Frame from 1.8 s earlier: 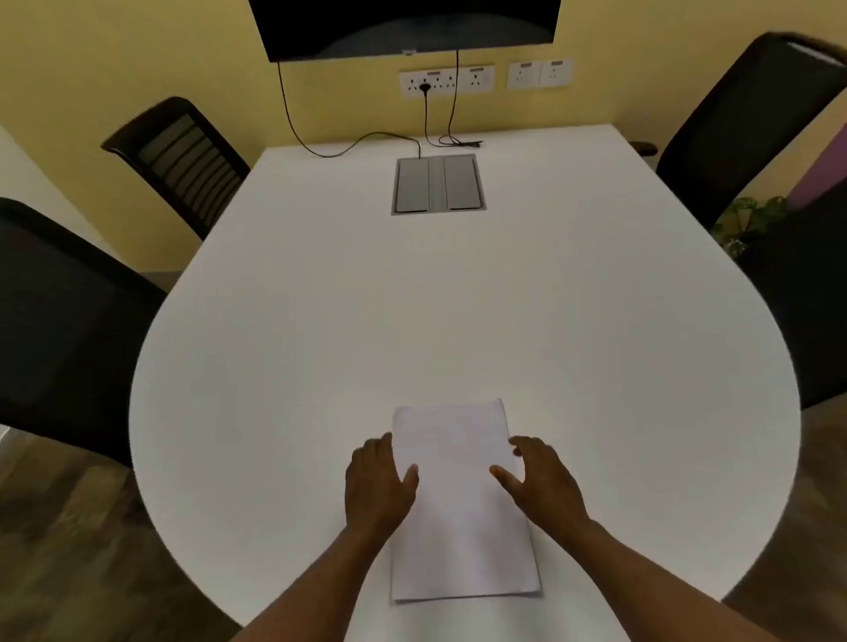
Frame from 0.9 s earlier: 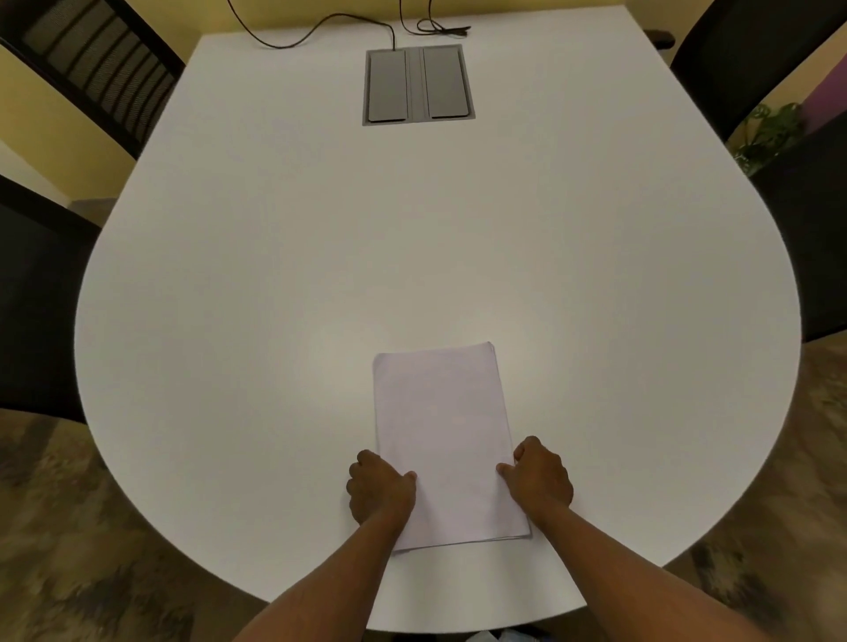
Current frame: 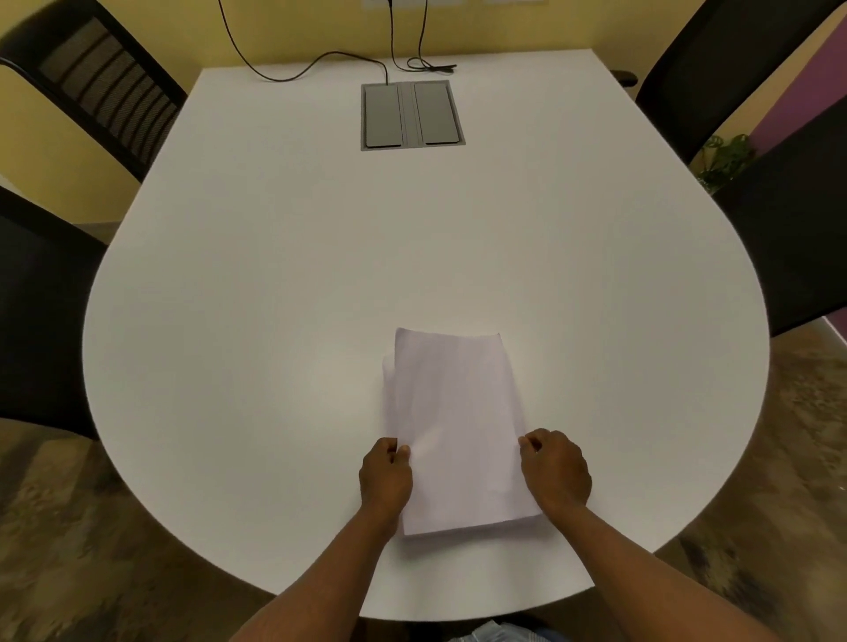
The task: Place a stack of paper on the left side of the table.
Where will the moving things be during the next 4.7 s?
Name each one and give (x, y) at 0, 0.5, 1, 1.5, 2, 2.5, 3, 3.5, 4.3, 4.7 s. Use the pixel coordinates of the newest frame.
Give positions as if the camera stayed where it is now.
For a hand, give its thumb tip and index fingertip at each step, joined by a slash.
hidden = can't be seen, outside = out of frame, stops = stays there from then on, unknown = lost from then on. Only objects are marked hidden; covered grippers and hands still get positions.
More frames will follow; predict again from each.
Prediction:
thin stack of white paper: (459, 432) (414, 422) (293, 516) (2, 577) outside outside outside outside outside (132, 23)
left hand: (401, 446)/(405, 447) (341, 456)/(356, 447) (196, 574)/(210, 548) outside outside outside outside outside outside (132, 23)/(144, 17)
right hand: (529, 437)/(527, 449) (499, 428)/(498, 427) (403, 489)/(399, 478) (167, 551)/(146, 500) outside outside outside outside (39, 7)/outside (139, 65)/(166, 54)

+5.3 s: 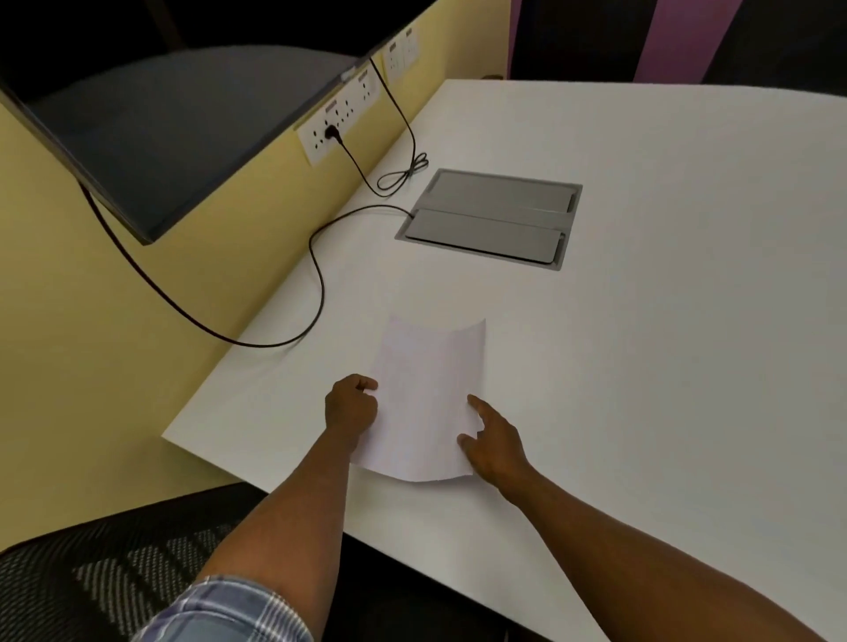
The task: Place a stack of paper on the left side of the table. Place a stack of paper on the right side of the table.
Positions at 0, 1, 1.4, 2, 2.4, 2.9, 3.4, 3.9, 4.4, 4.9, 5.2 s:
thin stack of white paper: (423, 400) (441, 388) stops
left hand: (356, 403)/(375, 389) (407, 396)/(379, 374) (496, 373)/(467, 339) outside unknown
right hand: (460, 436)/(472, 396) (471, 463)/(487, 417) (553, 430)/(583, 374) unknown

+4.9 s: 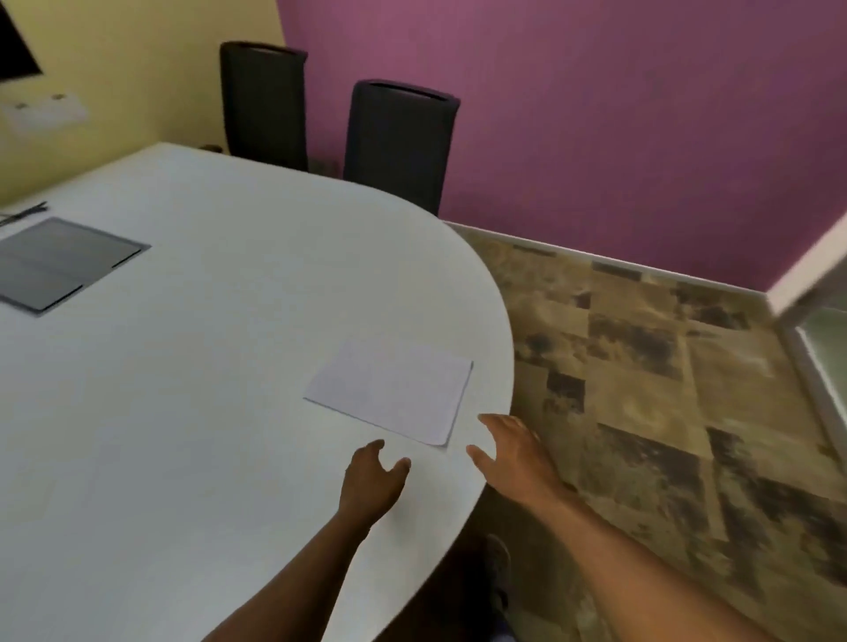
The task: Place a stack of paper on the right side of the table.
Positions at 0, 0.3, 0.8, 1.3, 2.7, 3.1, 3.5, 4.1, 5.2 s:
thin stack of white paper: (393, 385) (393, 385) (399, 385) (399, 383) (113, 467) outside (24, 553) (27, 550) (15, 558)
left hand: (406, 460)/(379, 441) (401, 422)/(366, 417) (405, 400)/(378, 432) (407, 401)/(374, 431) outside outside outside outside (120, 541)/(70, 527)
right hand: (468, 444)/(482, 412) (451, 379)/(456, 358) (444, 375)/(448, 349) (443, 359)/(452, 354) (188, 484)/(184, 437) outside/(32, 522) outside/(15, 586) (57, 556)/(76, 500) (135, 558)/(169, 484)

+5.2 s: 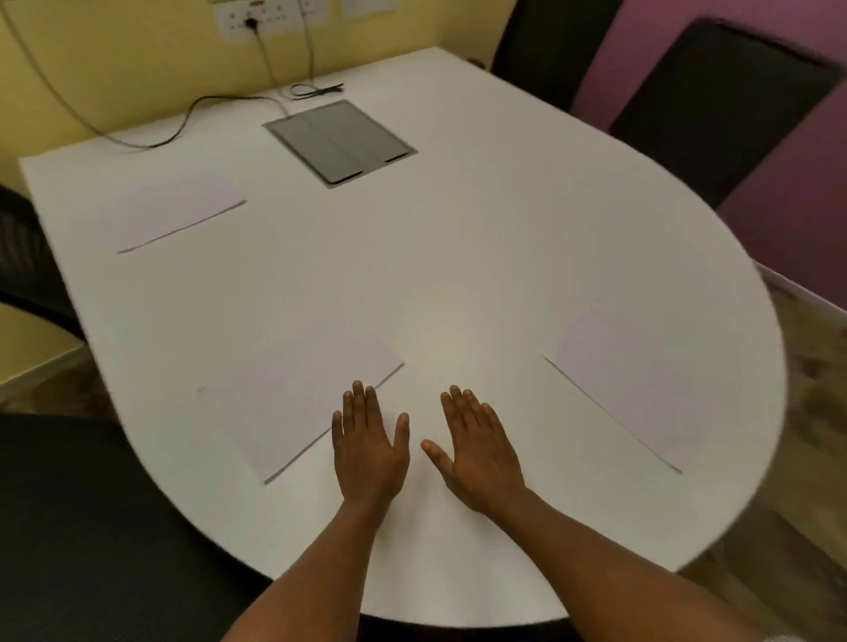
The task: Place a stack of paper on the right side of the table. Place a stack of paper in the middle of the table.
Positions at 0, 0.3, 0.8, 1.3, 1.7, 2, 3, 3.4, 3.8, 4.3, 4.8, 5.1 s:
thin stack of white paper: (629, 384) (629, 384) (629, 384) (629, 384) (629, 384) (629, 384) (609, 380) (614, 367) (654, 322) (778, 273) outside outside
left hand: (400, 417)/(363, 388) (502, 430)/(467, 390) (678, 456)/(627, 418) (691, 429)/(642, 402) (648, 392)/(601, 392) (638, 402)/(598, 421) (637, 390)/(606, 416) (628, 381)/(596, 401) (639, 342)/(611, 344) (763, 270)/(764, 259) outside outside
right hand: (427, 441)/(450, 390) (544, 451)/(563, 403) (743, 484)/(733, 430) (759, 435)/(735, 399) (722, 374)/(708, 355) (689, 369)/(685, 358) (666, 358)/(674, 351) (675, 341)/(678, 341) (734, 309)/(735, 310) outside outside outside

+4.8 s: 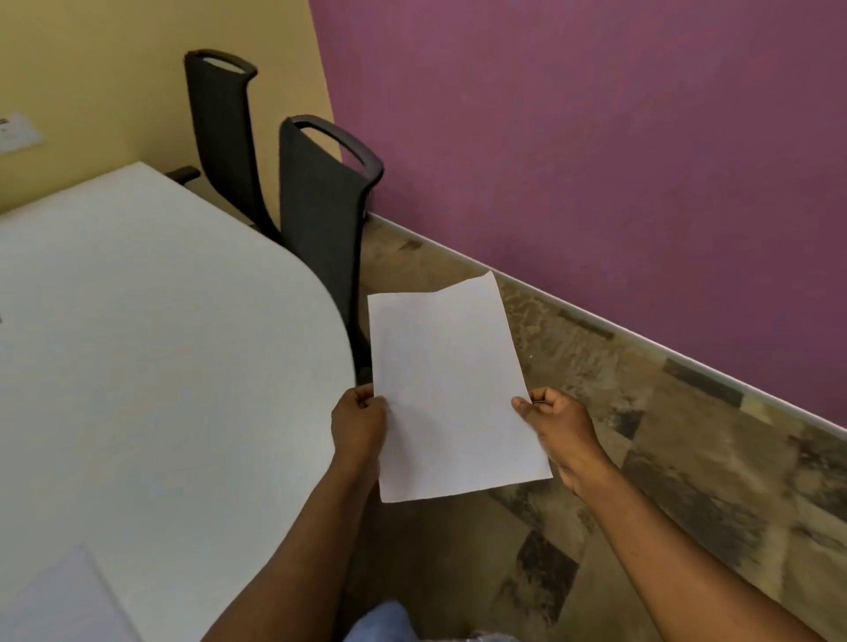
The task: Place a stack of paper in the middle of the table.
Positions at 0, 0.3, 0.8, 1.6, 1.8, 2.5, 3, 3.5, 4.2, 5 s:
thin stack of white paper: (450, 389) (500, 314) (488, 206) (377, 89) (322, 45) outside (96, 93) (149, 198) (148, 221) (151, 168)
left hand: (375, 401)/(379, 389) (434, 316)/(439, 311) (443, 210)/(446, 207) (354, 101)/(352, 96) (304, 59)/(299, 53) (147, 33)/(138, 29) (116, 126)/(108, 118) (160, 212)/(157, 205) (169, 215)/(153, 229) (136, 162)/(116, 181)
right hand: (514, 399)/(513, 404) (552, 327)/(550, 330) (531, 207)/(528, 210) (404, 82)/(402, 85) (351, 42)/(349, 47) outside (94, 79)/(103, 83) (141, 182)/(147, 186) (164, 211)/(150, 210) (135, 163)/(109, 160)

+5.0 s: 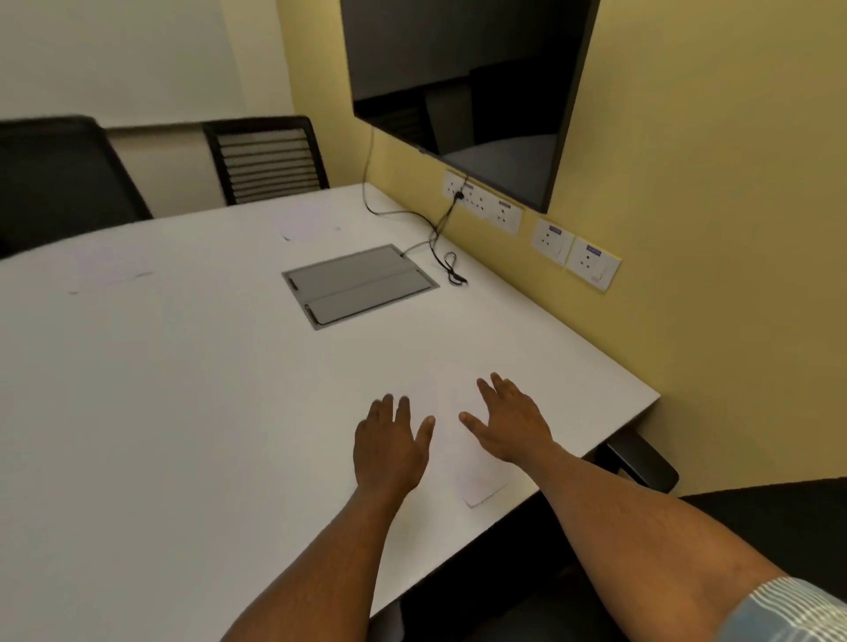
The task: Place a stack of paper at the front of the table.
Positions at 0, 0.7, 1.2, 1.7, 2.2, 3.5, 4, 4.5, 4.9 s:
left hand: (428, 414)/(400, 394) outside unknown
right hand: (462, 410)/(484, 375) outside/(56, 431) unknown

